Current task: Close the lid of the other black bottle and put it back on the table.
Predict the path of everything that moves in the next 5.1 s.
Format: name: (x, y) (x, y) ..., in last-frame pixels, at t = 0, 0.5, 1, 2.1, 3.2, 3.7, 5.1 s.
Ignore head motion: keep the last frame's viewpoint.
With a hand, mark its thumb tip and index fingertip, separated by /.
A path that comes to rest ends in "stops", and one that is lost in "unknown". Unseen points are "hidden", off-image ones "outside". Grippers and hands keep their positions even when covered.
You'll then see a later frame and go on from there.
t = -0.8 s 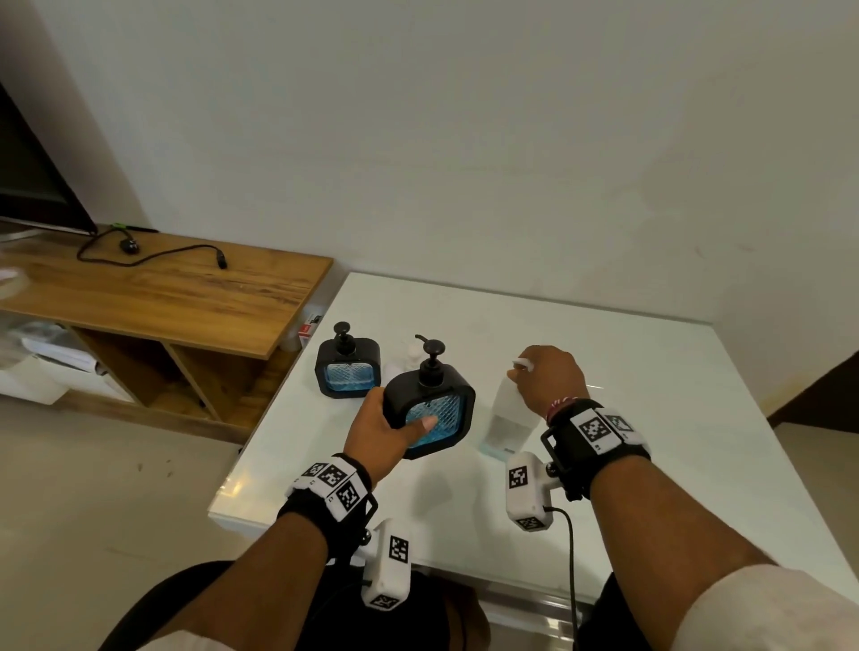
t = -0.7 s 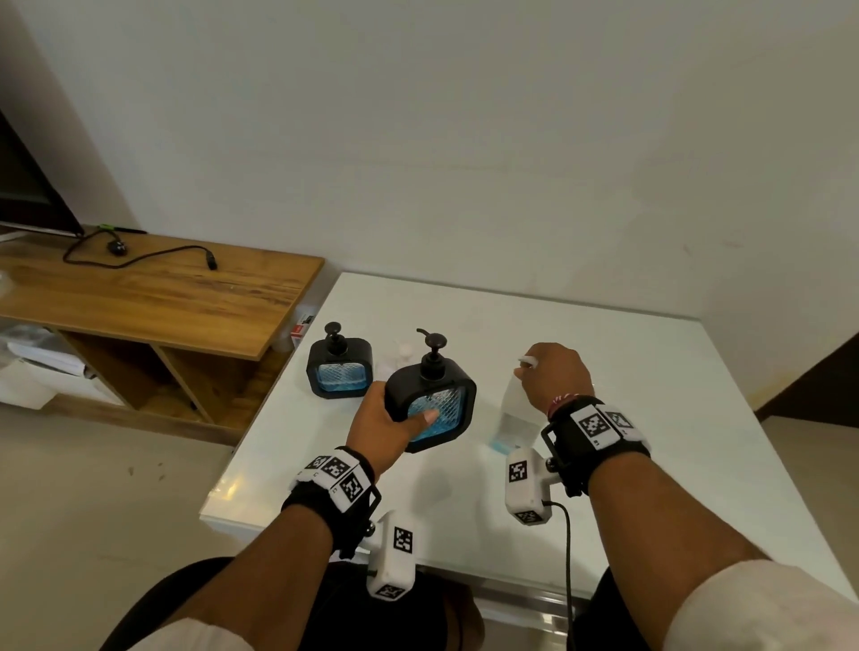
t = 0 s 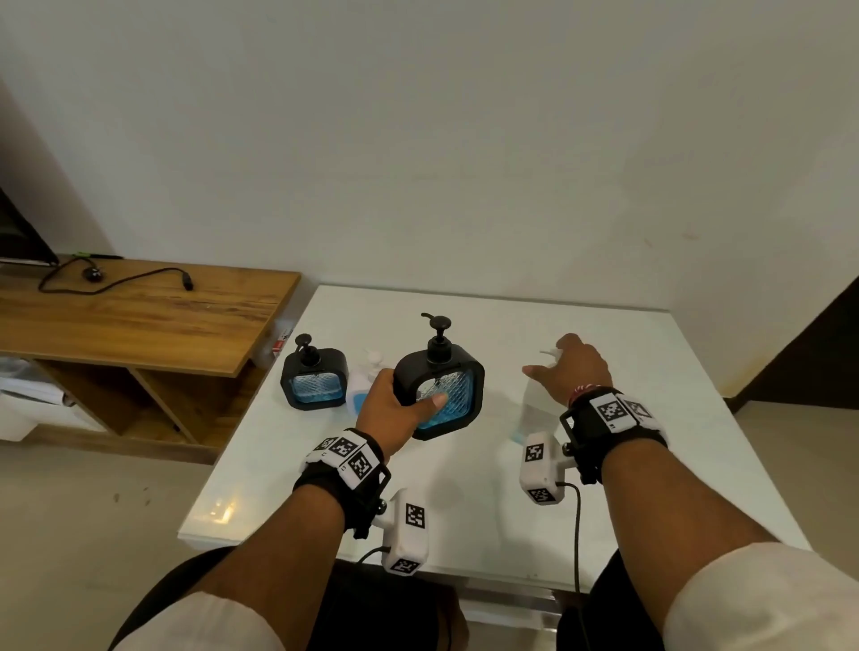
black square pump bottle: (440, 389) (457, 407) (450, 407) (454, 400) (461, 399) stops
black square pump bottle: (314, 377) (314, 377) (312, 374) (316, 369) (330, 388) stops
left hand: (439, 393)/(415, 374) (456, 415)/(439, 384) (374, 378)/(343, 378) (318, 358)/(305, 363) (342, 340)/(296, 347) (361, 340)/(348, 346) (415, 350)/(402, 345)
right hand: (526, 367)/(558, 348) (467, 414)/(463, 372) (462, 407)/(464, 381) (462, 362)/(477, 348) (534, 335)/(532, 312) (553, 360)/(567, 354) (517, 363)/(538, 376)

